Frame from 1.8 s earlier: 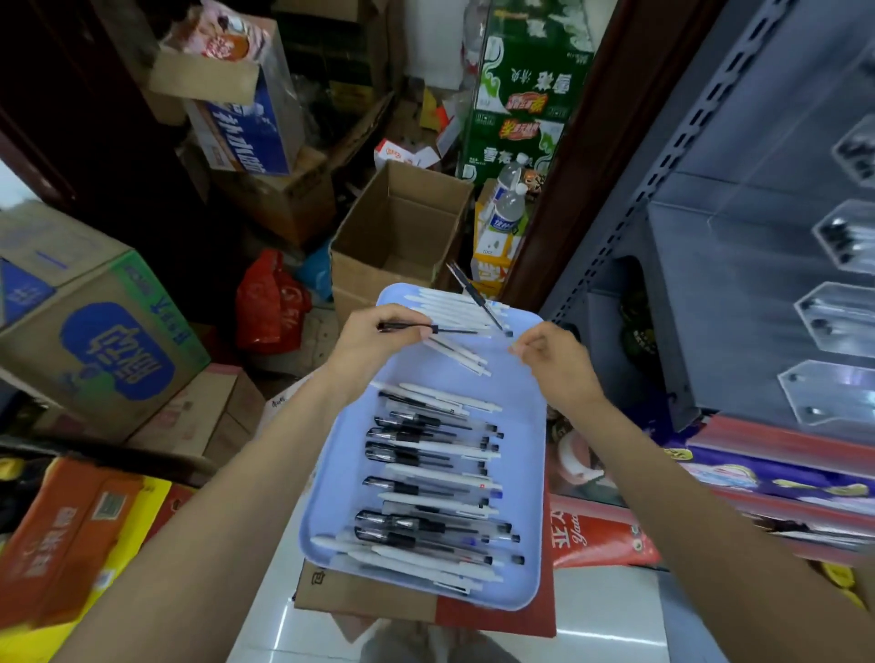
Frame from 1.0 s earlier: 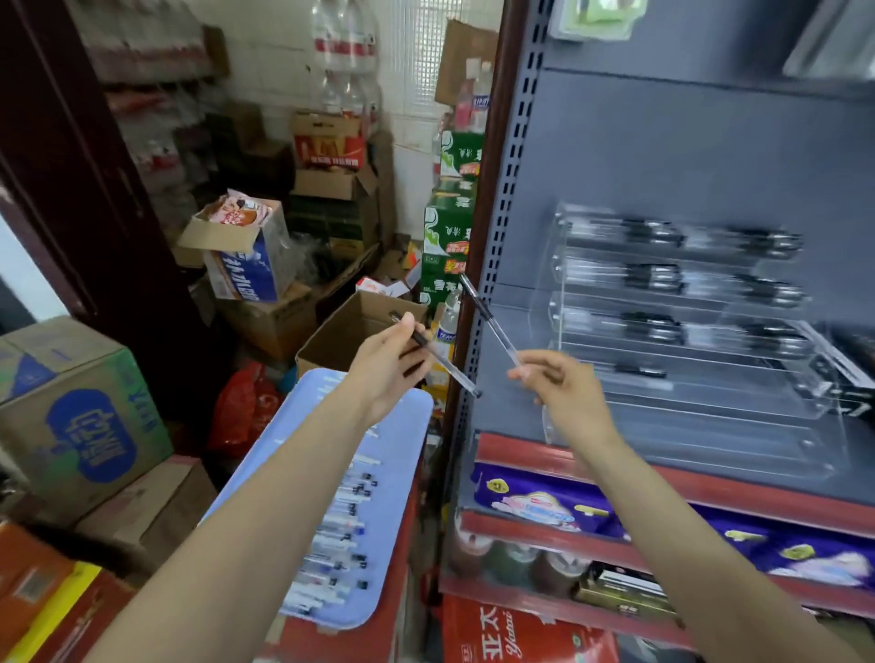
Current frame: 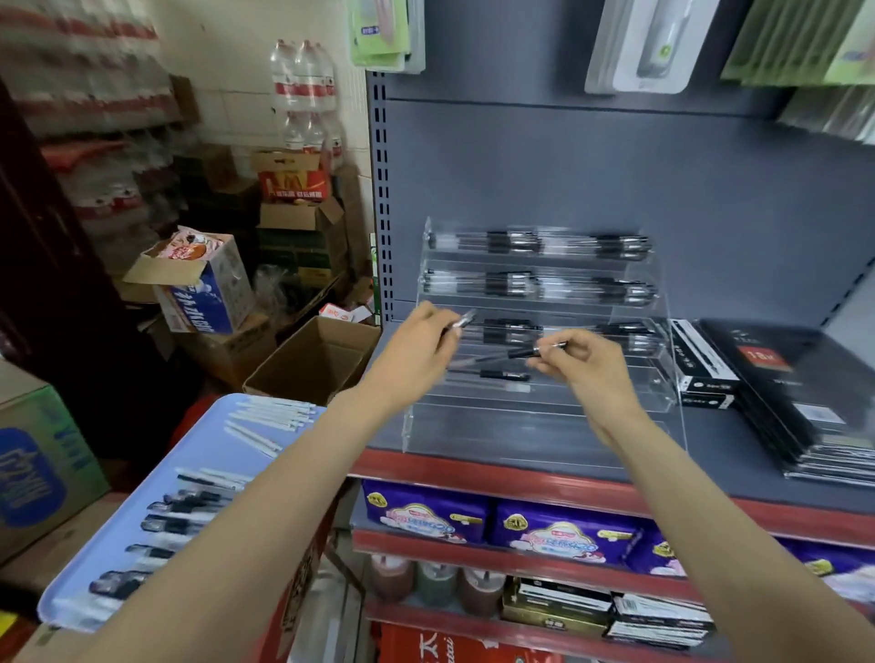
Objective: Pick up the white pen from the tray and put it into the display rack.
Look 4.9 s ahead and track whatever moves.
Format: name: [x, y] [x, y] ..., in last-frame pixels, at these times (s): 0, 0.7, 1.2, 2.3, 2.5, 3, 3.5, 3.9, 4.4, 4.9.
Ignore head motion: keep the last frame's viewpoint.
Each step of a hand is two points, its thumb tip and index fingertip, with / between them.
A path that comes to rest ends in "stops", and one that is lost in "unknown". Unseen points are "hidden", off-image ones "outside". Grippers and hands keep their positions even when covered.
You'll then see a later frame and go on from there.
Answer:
black-capped clear gel pen: [455, 325] [470, 358] [481, 375] [453, 377] hidden hidden hidden hidden hidden hidden
black-capped clear gel pen: [506, 355] [487, 381] [487, 381] hidden hidden hidden hidden hidden hidden hidden
black-capped clear gel pen: hidden hidden hidden hidden hidden [210, 495] [210, 495] [165, 494] [145, 443] [259, 382]
black-capped clear gel pen: hidden hidden hidden hidden hidden [208, 478] [208, 478] [211, 474] [186, 446] [319, 359]
left hand: [458, 325]/[463, 326] [461, 358]/[478, 348] [460, 376]/[469, 363] [230, 454]/[238, 446] [152, 490]/[168, 481] [161, 502]/[183, 494] [168, 502]/[175, 500] [150, 491]/[149, 489] [136, 429]/[140, 437] [277, 390]/[275, 398]
right hand: [541, 348]/[536, 347] [516, 354]/[505, 341] [521, 375]/[510, 376] [265, 446]/[260, 437] [225, 478]/[230, 460] [236, 499]/[240, 496] [251, 493]/[251, 481] [236, 500]/[241, 497] [200, 461]/[206, 463] [282, 378]/[287, 372]

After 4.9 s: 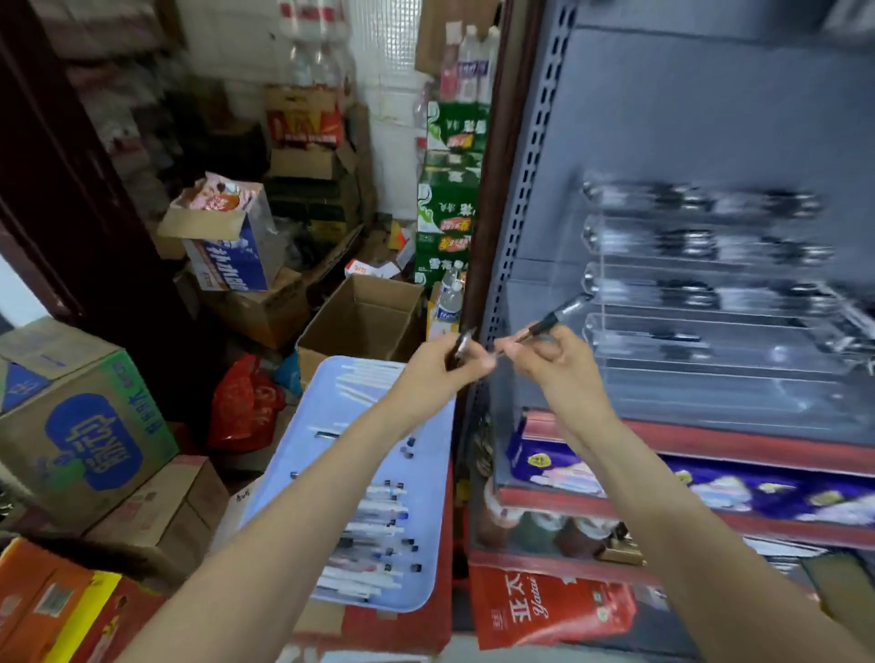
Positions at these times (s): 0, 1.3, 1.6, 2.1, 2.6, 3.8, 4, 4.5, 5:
black-capped clear gel pen: [461, 347] [659, 328] [703, 318] [664, 338] [659, 337] hidden hidden hidden hidden
black-capped clear gel pen: [544, 324] [703, 338] [703, 338] hidden hidden hidden hidden hidden hidden
black-capped clear gel pen: hidden hidden hidden hidden hidden [337, 482] [337, 482] [332, 486] [399, 392]
black-capped clear gel pen: hidden hidden hidden hidden hidden [344, 471] [348, 468] [335, 443] [413, 376]
left hand: [491, 356]/[485, 364] [682, 332]/[673, 323] [668, 318]/[660, 286] [619, 323]/[598, 303] [613, 325]/[595, 311] [312, 494]/[326, 470] [314, 487]/[323, 467] [322, 458]/[328, 466] [402, 405]/[413, 417]
right hand: [502, 344]/[515, 338] [706, 313]/[692, 307] [746, 320]/[757, 316] [716, 337]/[711, 338] [699, 330]/[687, 329] [387, 478]/[383, 471] [388, 483]/[391, 482] [381, 461]/[386, 480] [439, 389]/[434, 368]

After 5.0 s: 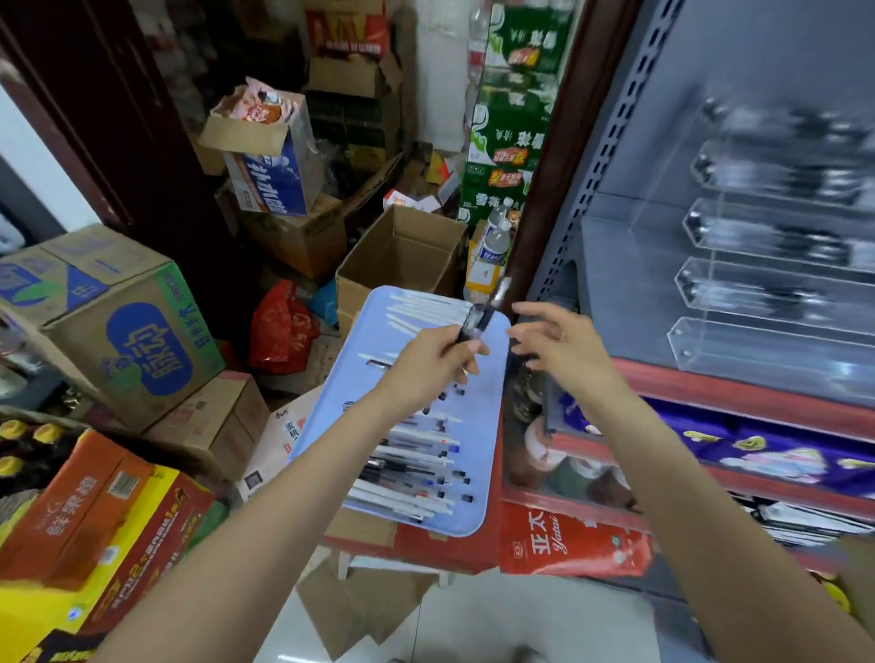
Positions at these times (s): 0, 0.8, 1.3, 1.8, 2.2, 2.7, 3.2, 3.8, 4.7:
black-capped clear gel pen: [470, 325] [776, 259] [778, 256] [805, 272] [781, 280] [751, 282] hidden hidden hidden
black-capped clear gel pen: [488, 309] [857, 279] [785, 293] [822, 294] hidden hidden hidden hidden hidden
black-capped clear gel pen: hidden hidden hidden hidden hidden hidden hidden [393, 440] [369, 434]
left hand: [474, 338]/[483, 352] [798, 261]/[778, 230] [783, 261]/[775, 253] [812, 272]/[807, 264] [729, 255]/[705, 231] [716, 265]/[701, 251] [572, 325]/[569, 316] [358, 446]/[369, 429] [345, 433]/[344, 426]
right hand: [516, 325]/[509, 304] outside [833, 286]/[816, 285] [857, 274]/[847, 259] [856, 281]/[838, 276] [817, 282]/[797, 270] [650, 327]/[623, 318] [431, 447]/[420, 429] [431, 419]/[434, 416]

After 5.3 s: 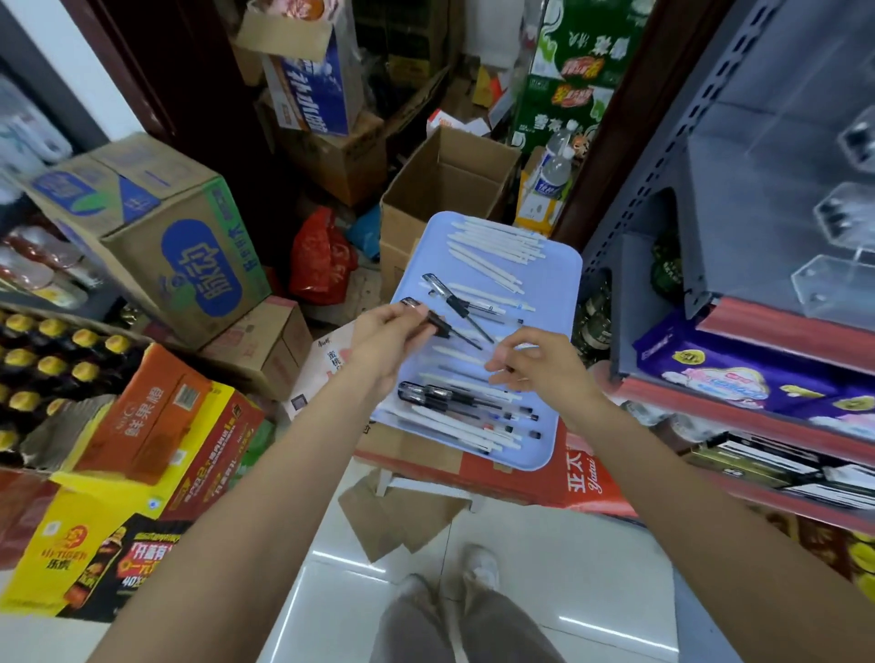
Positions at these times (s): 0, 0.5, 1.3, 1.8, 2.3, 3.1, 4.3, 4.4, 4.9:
black-capped clear gel pen: [440, 324] [628, 255] outside outside outside outside hidden hidden hidden
black-capped clear gel pen: [459, 308] [644, 249] outside outside outside hidden hidden hidden hidden
black-capped clear gel pen: hidden hidden [615, 347] [615, 347] [615, 347] [615, 347] [437, 327] [438, 329] [444, 292]
black-capped clear gel pen: [464, 302] [464, 302] [464, 302] [464, 302] [464, 302] [464, 302] [472, 315] [476, 314] [477, 282]
left hand: [424, 309]/[423, 319] [657, 243]/[647, 265] outside outside outside outside [413, 318]/[427, 308] [413, 322]/[425, 316] [437, 296]/[438, 286]
right hand: [496, 352]/[496, 356] [689, 270]/[690, 254] outside outside outside outside [504, 326]/[501, 321] [507, 326]/[505, 328] [496, 306]/[493, 310]

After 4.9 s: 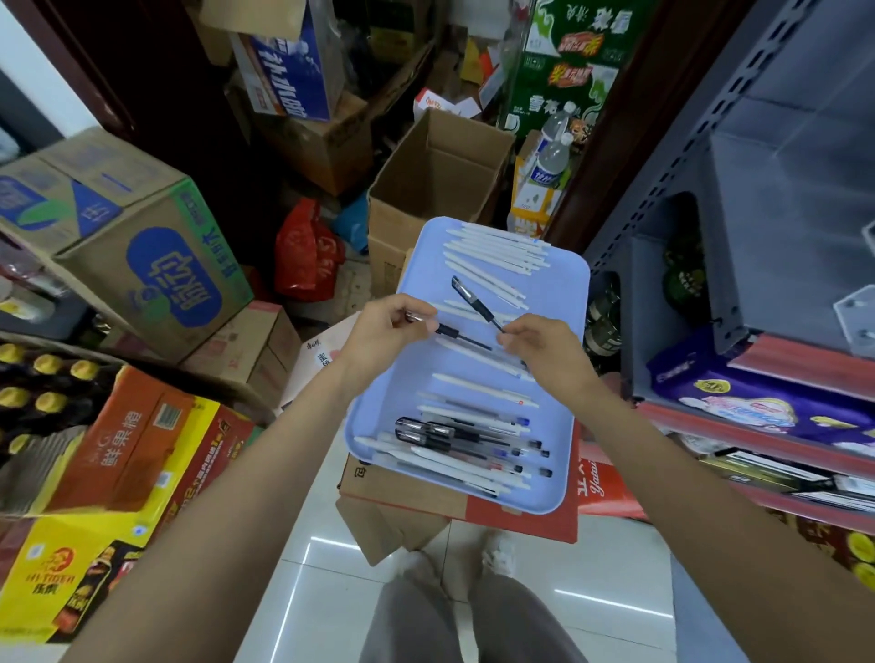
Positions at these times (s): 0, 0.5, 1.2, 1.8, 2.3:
black-capped clear gel pen: [446, 329] [665, 233] outside outside outside
black-capped clear gel pen: [480, 306] [665, 268] outside outside outside
left hand: [436, 326]/[437, 315] [640, 240]/[647, 253] outside outside outside
right hand: [502, 334]/[498, 337] [661, 289]/[654, 288] outside outside outside

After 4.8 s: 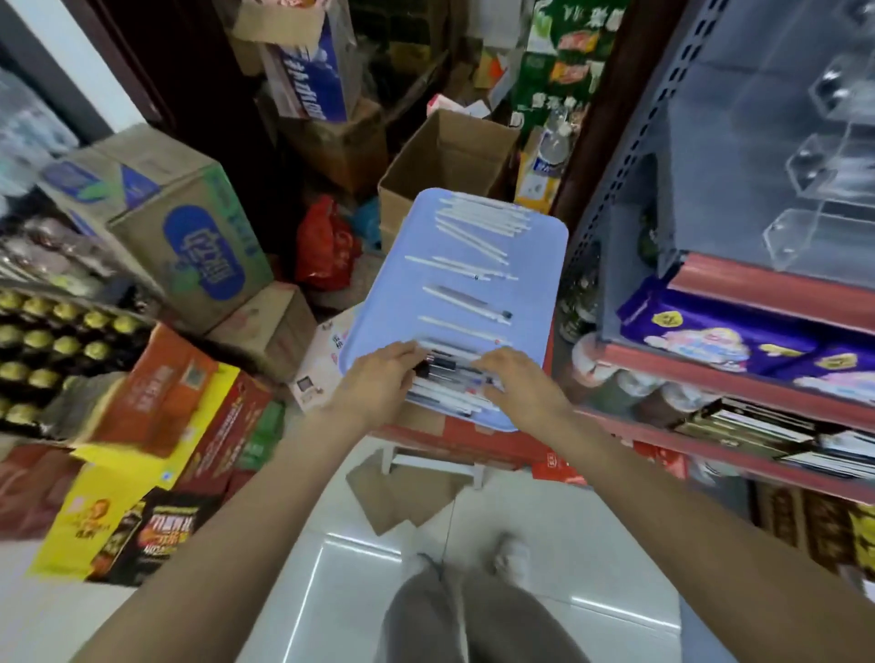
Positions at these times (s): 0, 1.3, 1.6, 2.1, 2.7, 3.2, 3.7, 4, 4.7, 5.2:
black-capped clear gel pen: [446, 366] [447, 290] [582, 212] outside outside outside outside outside outside hidden
black-capped clear gel pen: [458, 361] [470, 295] [598, 245] outside outside outside outside hidden hidden hidden
left hand: [409, 366]/[424, 346] [440, 293]/[422, 281] [597, 227]/[613, 240] outside outside outside outside outside outside [576, 277]/[577, 270]
right hand: [482, 380]/[469, 357] [512, 328]/[504, 331] [603, 293]/[600, 300] outside outside outside outside outside outside [657, 309]/[630, 291]

